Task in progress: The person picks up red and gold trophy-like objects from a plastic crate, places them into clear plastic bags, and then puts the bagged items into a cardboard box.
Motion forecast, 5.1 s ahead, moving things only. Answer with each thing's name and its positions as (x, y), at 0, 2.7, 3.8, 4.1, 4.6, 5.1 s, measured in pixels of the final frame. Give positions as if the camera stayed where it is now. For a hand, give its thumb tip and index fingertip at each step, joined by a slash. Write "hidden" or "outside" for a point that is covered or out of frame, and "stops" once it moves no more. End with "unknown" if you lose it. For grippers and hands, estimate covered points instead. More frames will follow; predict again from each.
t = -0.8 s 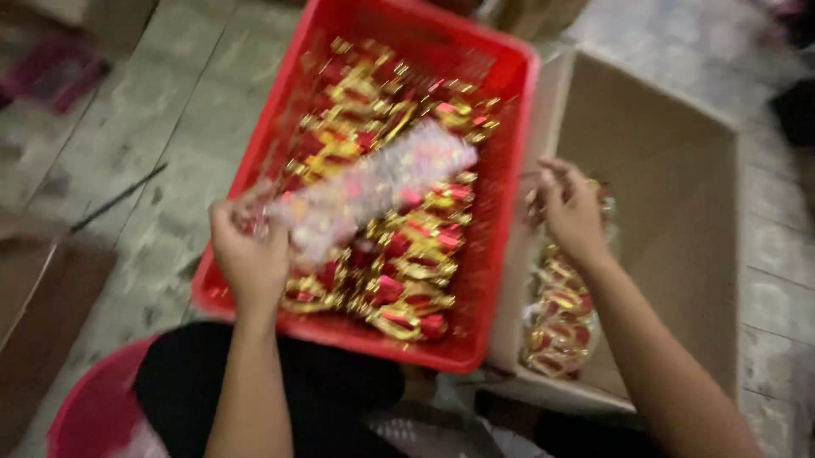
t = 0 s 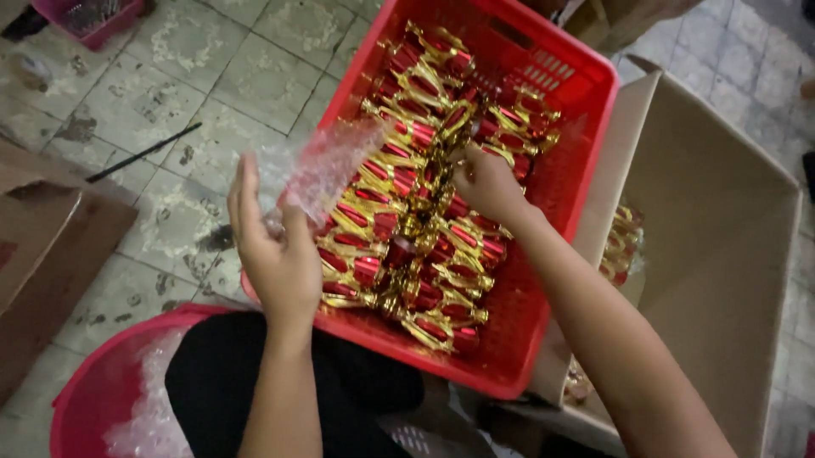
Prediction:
clear plastic bag: (325, 172) (667, 431) (695, 419) (665, 412) (706, 450) outside
red and gold trophy: (456, 172) outside outside outside outside outside
left hand: (290, 195)/(248, 151) outside outside (590, 434)/(613, 424) (654, 419)/(644, 388) outside/(670, 447)
right hand: (454, 180)/(451, 173) outside outside outside outside outside

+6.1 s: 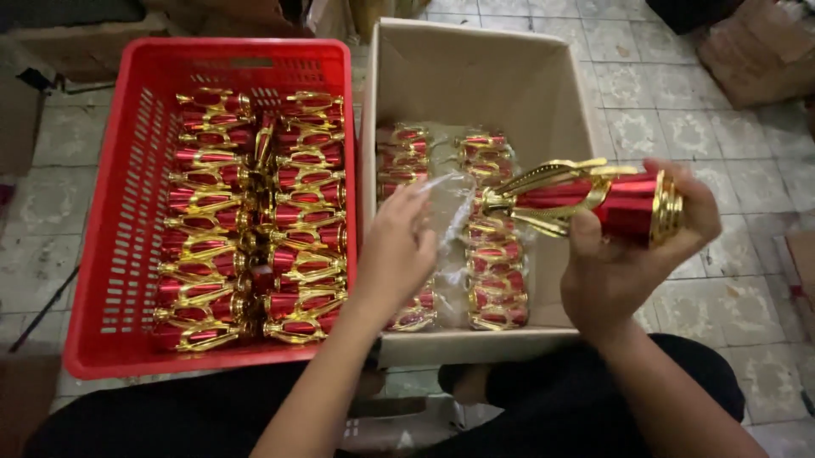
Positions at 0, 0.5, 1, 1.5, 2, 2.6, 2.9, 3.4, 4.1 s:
clear plastic bag: (448, 216) (434, 271) (418, 240) (422, 224) (423, 209) (420, 225) (414, 234) (427, 262) (427, 215)
red and gold trophy: (588, 204) (471, 240) (439, 282) (444, 275) (447, 293) (445, 296) (438, 292) (446, 300) (449, 255)
left hand: (421, 236)/(436, 191) (421, 257)/(436, 201) (422, 299)/(444, 227) (415, 299)/(423, 230) (420, 301)/(444, 256) (433, 307)/(436, 278) (439, 316)/(434, 289) (442, 333)/(429, 311) (483, 337)/(479, 321)
right hand: (590, 217)/(674, 185) (459, 261)/(510, 253) (433, 302)/(460, 274) (434, 297)/(483, 266) (468, 298)/(451, 274) (456, 312)/(448, 283) (456, 317)/(453, 282) (464, 323)/(451, 286) (472, 321)/(463, 279)

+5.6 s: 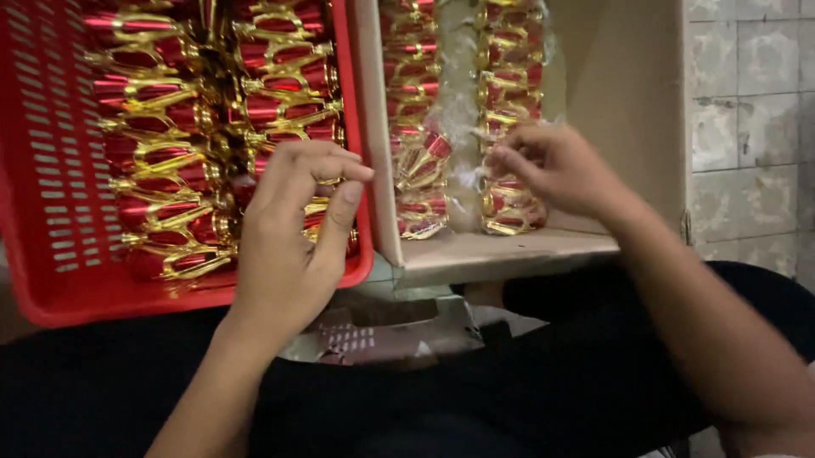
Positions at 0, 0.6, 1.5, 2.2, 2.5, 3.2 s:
clear plastic bag: (433, 146) (437, 137) outside (342, 113) (332, 108) (362, 169)
red and gold trophy: (423, 159) (430, 153) (424, 126) (427, 185) (418, 185) (430, 207)
left hand: (354, 183)/(366, 178) (326, 170)/(338, 156) (439, 171)/(388, 105) (380, 165)/(318, 136) (370, 167)/(335, 146) (362, 177)/(371, 155)
right hand: (499, 161)/(493, 171) (456, 126)/(459, 137) (531, 158)/(506, 128) (490, 197)/(480, 187) (510, 180)/(510, 183) (465, 212)/(456, 203)

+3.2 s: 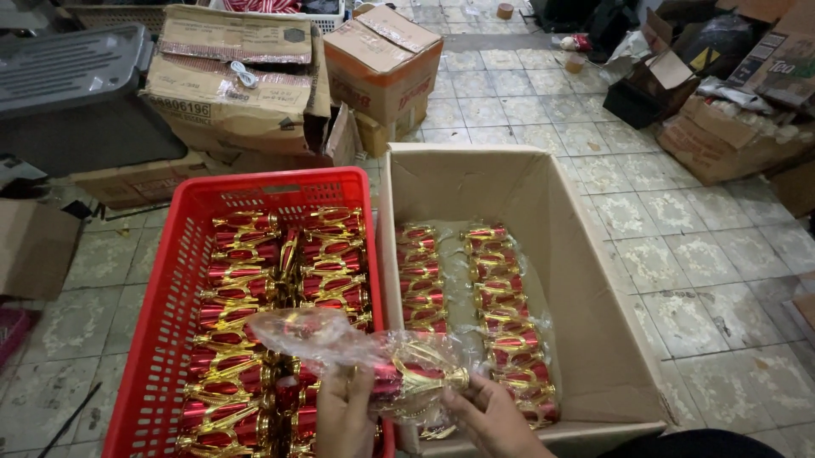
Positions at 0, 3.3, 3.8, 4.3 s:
clear plastic bag: (363, 356) (504, 416) (479, 380) (458, 348)
red and gold trophy: (401, 378) (494, 442) (471, 389) (451, 343)
right hand: (444, 392)/(441, 387) (527, 370)/(524, 358) outside (458, 372)/(422, 370)

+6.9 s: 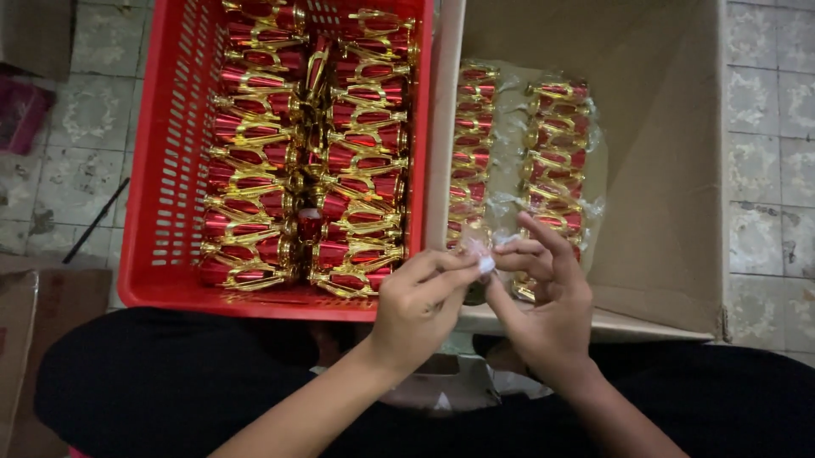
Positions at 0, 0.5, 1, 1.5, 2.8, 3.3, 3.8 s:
clear plastic bag: (481, 261) (491, 266) (481, 256) (473, 255) (493, 202) (507, 270) (509, 274)
red and gold trophy: (475, 288) (481, 291) (473, 286) (465, 279) (510, 206) (507, 287) (508, 291)
left hand: (478, 277)/(483, 265) (482, 272)/(490, 241) (476, 268)/(485, 229) (477, 256)/(483, 232) (463, 294)/(454, 236) (470, 324)/(481, 290) (482, 323)/(495, 292)
right hand: (484, 279)/(524, 216) (492, 274)/(517, 250) (490, 253)/(519, 239) (480, 269)/(487, 250) (511, 241)/(509, 196) (498, 270)/(511, 250) (506, 280)/(512, 259)

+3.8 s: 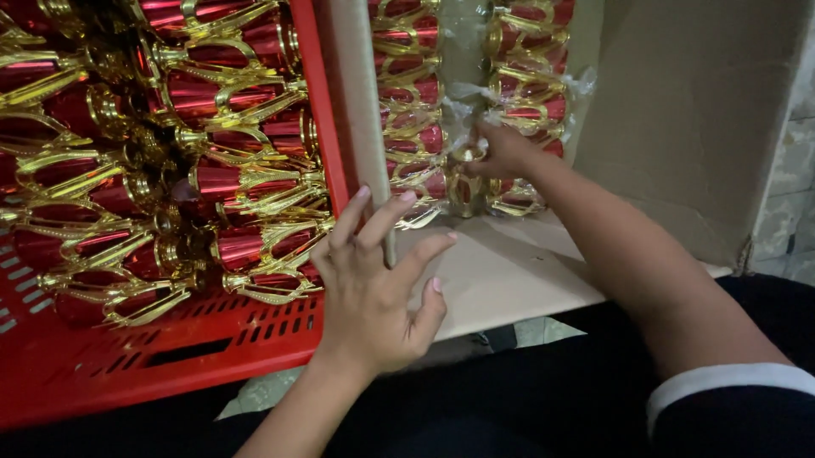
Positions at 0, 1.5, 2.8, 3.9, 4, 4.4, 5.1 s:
clear plastic bag: (466, 163) (469, 177) (305, 253) stops
red and gold trophy: (467, 176) (471, 186) hidden (310, 266) stops
left hand: (437, 286)/(450, 240) (445, 285)/(457, 245) (403, 319)/(402, 283) outside outside outside outside
right hand: (464, 172)/(469, 140) (464, 169)/(460, 158) (511, 272)/(510, 216) (615, 285)/(606, 259) (622, 279)/(609, 247) (542, 361)/(523, 337) (493, 306)/(473, 293)

